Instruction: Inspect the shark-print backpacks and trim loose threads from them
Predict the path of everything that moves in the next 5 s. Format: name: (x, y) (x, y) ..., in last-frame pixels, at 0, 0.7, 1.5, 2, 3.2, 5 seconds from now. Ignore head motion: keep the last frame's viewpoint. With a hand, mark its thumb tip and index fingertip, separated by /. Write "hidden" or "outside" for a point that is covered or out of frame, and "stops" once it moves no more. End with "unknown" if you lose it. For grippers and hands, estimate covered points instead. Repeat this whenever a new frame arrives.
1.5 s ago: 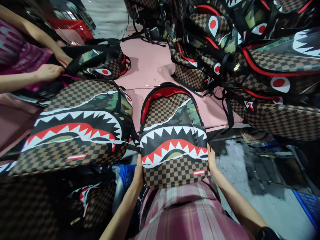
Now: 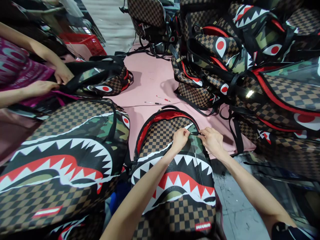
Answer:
shark-print checkered backpack with red lining: (173, 172) (173, 172) (171, 167) (172, 169) (173, 169) (173, 182)
small black thread snips: (197, 133) (216, 133) (218, 140) stops
left hand: (188, 132)/(189, 135) (192, 149)/(190, 164) (212, 221)/(217, 211) (213, 228)/(217, 218) (213, 238)/(215, 231) (190, 167)/(188, 167)
right hand: (200, 135)/(199, 133) (214, 134)/(216, 132) (196, 165)/(196, 156) (199, 164)/(200, 158) (211, 196)/(212, 200) unknown

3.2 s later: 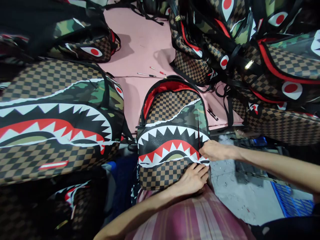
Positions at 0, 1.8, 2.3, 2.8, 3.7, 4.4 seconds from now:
shark-print checkered backpack with red lining: (173, 135) (174, 142) (174, 142) (174, 140) stops
left hand: (206, 179)/(207, 176) (190, 130)/(188, 131) (191, 133)/(190, 134) (195, 131)/(189, 132) (195, 173)/(203, 166) (196, 173)/(202, 168)

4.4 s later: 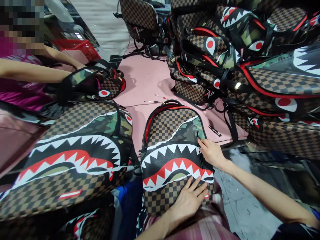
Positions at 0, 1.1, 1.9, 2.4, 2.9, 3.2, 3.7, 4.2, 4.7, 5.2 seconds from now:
shark-print checkered backpack with red lining: (176, 160) (178, 158) (177, 159) (176, 164) (189, 164) (190, 164) (189, 160) (167, 167) (163, 141) (158, 131)
small black thread snips: (215, 131) (212, 127) (206, 135) (204, 138) (212, 132) (217, 132) (222, 130) (178, 119) hidden hidden
left hand: (202, 199)/(208, 193) (157, 137)/(157, 131) unknown
right hand: (202, 146)/(198, 141) (214, 128)/(213, 129) (202, 138)/(203, 139) (199, 143)/(204, 142) (206, 137)/(213, 139) (211, 135)/(216, 137) (213, 132)/(215, 132) (161, 129)/(170, 133) (176, 92)/(177, 96) (160, 98)/(163, 96)

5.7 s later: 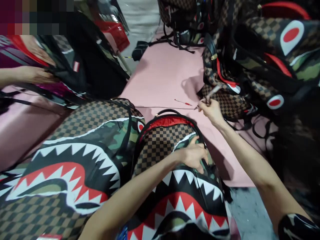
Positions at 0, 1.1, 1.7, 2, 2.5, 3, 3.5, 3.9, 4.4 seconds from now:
shark-print checkered backpack with red lining: (178, 181) outside outside outside outside (172, 239) outside (173, 239) (174, 235)
clear pen with black grip: (201, 103) outside outside outside outside outside outside outside outside
left hand: (203, 177)/(206, 169) (206, 213)/(210, 208) (205, 211)/(211, 208) (206, 212)/(210, 209) (206, 214)/(211, 209) (206, 211)/(211, 207) (205, 210)/(211, 208) (204, 208)/(211, 209) (204, 206)/(211, 206)
right hand: (200, 105)/(199, 107) (222, 224)/(223, 223) (219, 223)/(220, 222) (219, 224)/(219, 222) (219, 224)/(219, 223) (219, 223)/(219, 222) (221, 223)/(220, 223) (219, 222)/(218, 223) (218, 218)/(218, 219)

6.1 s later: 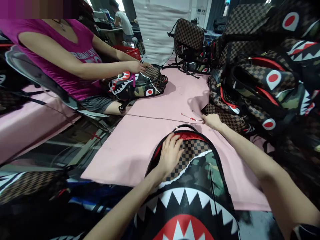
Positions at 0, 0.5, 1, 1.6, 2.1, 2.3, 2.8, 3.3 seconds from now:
shark-print checkered backpack with red lining: (186, 190) (183, 177) outside outside outside outside outside (199, 238)
clear pen with black grip: (196, 121) (182, 120) stops
left hand: (180, 149)/(182, 141) (168, 144)/(163, 138) outside outside outside (167, 231)/(171, 215) (203, 221)/(197, 223) (173, 207)/(176, 206)
right hand: (202, 123)/(204, 119) (196, 118)/(197, 121) (262, 180)/(251, 180) outside outside outside (209, 208)/(206, 202) (201, 189)/(202, 187)

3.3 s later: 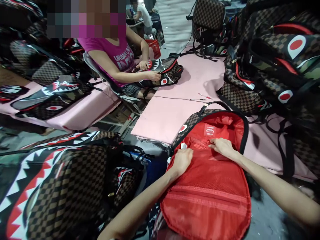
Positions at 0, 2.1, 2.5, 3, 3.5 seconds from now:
shark-print checkered backpack with red lining: (207, 172) (212, 166) (214, 170) (235, 172) (208, 142)
small black thread snips: hidden (262, 183) (263, 188) outside hidden
left hand: (190, 151)/(192, 153) (194, 157)/(199, 153) (178, 157)/(178, 151) (187, 158)/(196, 156) (181, 150)/(187, 151)
right hand: (211, 146)/(213, 146) (256, 175)/(248, 177) (255, 179)/(250, 181) (308, 161)/(294, 162) (235, 134)/(238, 124)

